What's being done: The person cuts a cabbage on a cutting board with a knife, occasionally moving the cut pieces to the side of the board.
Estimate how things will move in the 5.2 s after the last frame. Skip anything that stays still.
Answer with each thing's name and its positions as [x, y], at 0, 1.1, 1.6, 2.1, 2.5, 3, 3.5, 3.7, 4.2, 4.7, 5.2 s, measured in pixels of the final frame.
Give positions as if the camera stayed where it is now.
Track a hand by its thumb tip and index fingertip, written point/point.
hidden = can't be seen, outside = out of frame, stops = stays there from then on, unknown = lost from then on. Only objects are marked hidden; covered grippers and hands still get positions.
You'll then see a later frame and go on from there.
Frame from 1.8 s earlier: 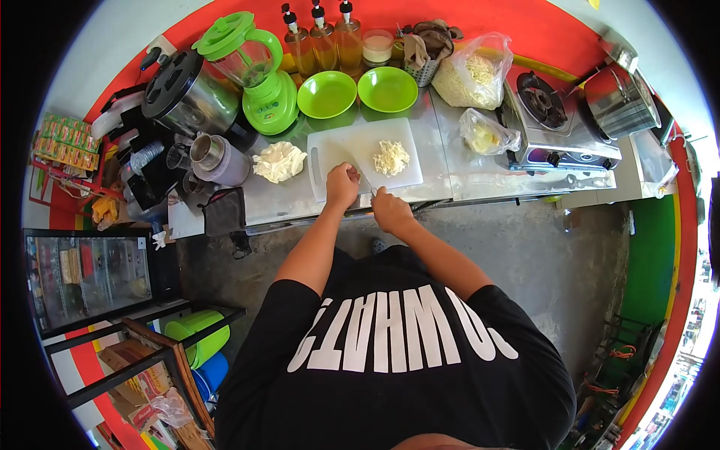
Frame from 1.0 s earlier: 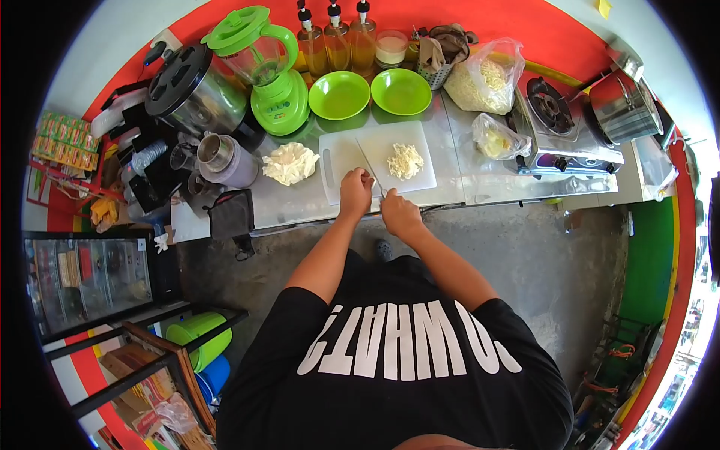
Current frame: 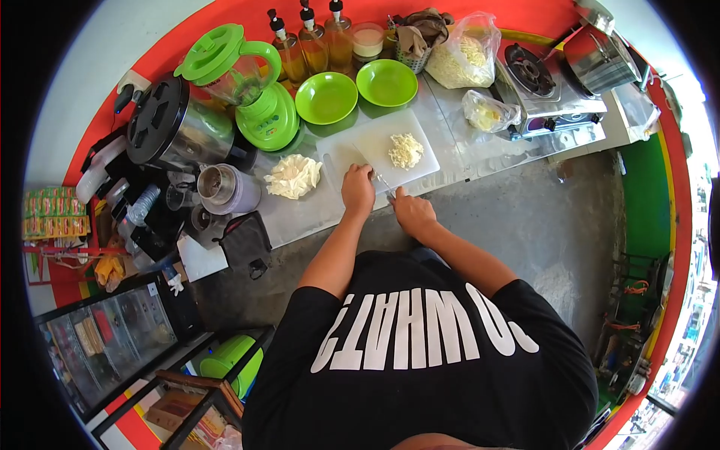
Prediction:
kitchen knife: [379, 178] [366, 165] [367, 168] [368, 169] [366, 168] [366, 169] [362, 166] [365, 170] [367, 174] [364, 167] [361, 165]
right hand: [392, 202]/[403, 198] [390, 191]/[392, 183] [392, 197]/[393, 190] [394, 200]/[395, 190] [393, 200]/[395, 190] [389, 199]/[392, 190] [388, 194]/[390, 184] [390, 198]/[390, 190] [392, 203]/[392, 193] [394, 201]/[394, 191] [389, 199]/[389, 186]

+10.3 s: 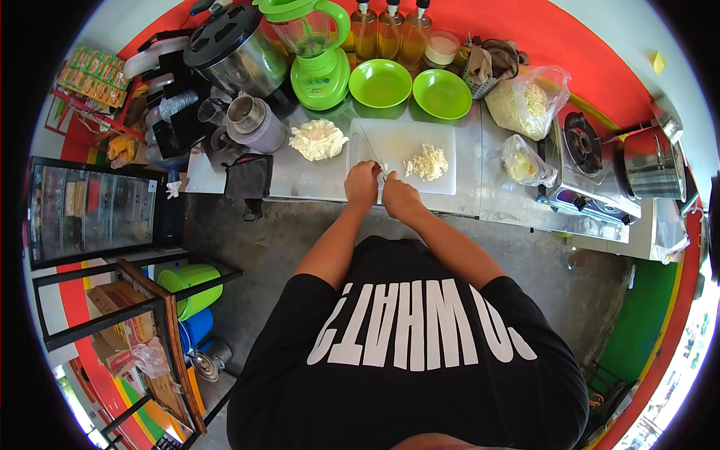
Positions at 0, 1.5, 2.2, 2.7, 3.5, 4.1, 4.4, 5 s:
kitchen knife: [375, 155] [373, 155] [375, 160] [375, 159] [375, 159] [376, 163] [399, 158] [418, 164]
right hand: [392, 194]/[394, 184] [387, 195]/[392, 184] [393, 204]/[396, 185] [398, 204]/[398, 188] [399, 204]/[399, 187] [397, 197]/[399, 188] [416, 198]/[421, 187] [428, 203]/[436, 191]

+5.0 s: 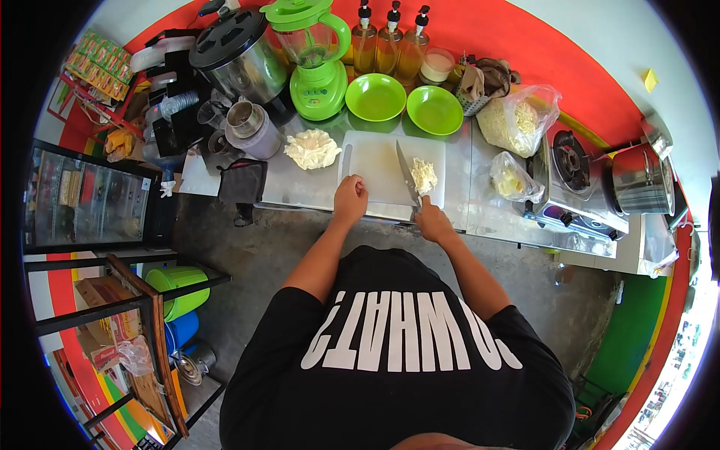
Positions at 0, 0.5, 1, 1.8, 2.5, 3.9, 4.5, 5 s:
kitchen knife: [408, 178] [372, 173] [350, 165] [397, 180] [397, 179] [381, 184] stops
cabbage leaf: [313, 148] [310, 143] [308, 148] [339, 192] [353, 179] [374, 180] stops
left hand: [362, 190]/[363, 185] [331, 165]/[324, 139] [327, 167]/[320, 158] [360, 199]/[351, 189] [361, 184]/[369, 170] [374, 184]/[377, 183] [374, 182]/[375, 181] [373, 182]/[373, 178]
right hand: [416, 216]/[424, 204] [389, 207]/[395, 193] [368, 197]/[373, 182] [415, 209]/[420, 199] [411, 211]/[418, 202] [377, 221]/[381, 221] stops

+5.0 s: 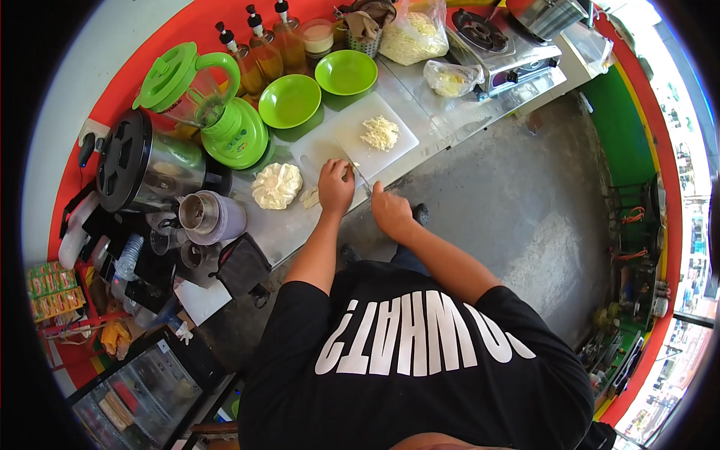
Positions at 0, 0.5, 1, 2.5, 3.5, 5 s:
kitchen knife: [357, 170] [354, 167] [352, 170] [345, 157] [356, 164] [358, 158]
right hand: [379, 202]/[382, 195] [377, 202]/[379, 193] [371, 199]/[374, 194] [368, 187]/[371, 180] [381, 193]/[382, 188] [392, 179]/[389, 169]

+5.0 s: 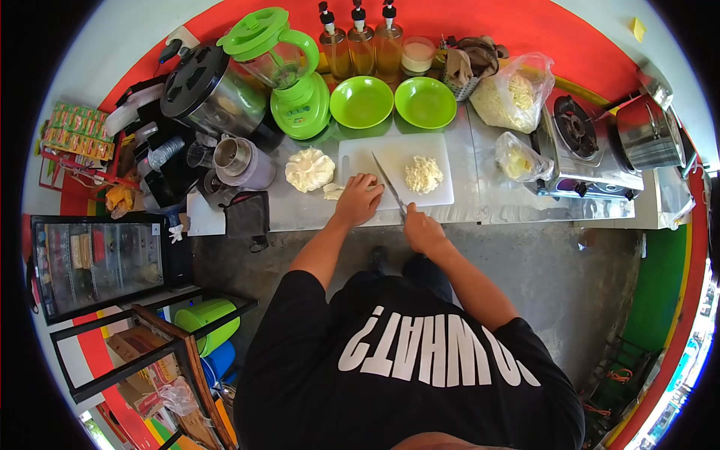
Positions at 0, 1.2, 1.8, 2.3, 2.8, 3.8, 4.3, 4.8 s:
kitchen knife: [390, 187] [383, 185] [382, 179] [381, 181] [380, 182] [379, 188] [376, 184] [374, 178]
right hand: [408, 223]/[412, 212] [397, 223]/[404, 211] [394, 218]/[400, 206] [393, 219]/[400, 208] [391, 219]/[398, 209] [389, 226]/[396, 217] [389, 220]/[394, 210] [387, 218]/[393, 207]

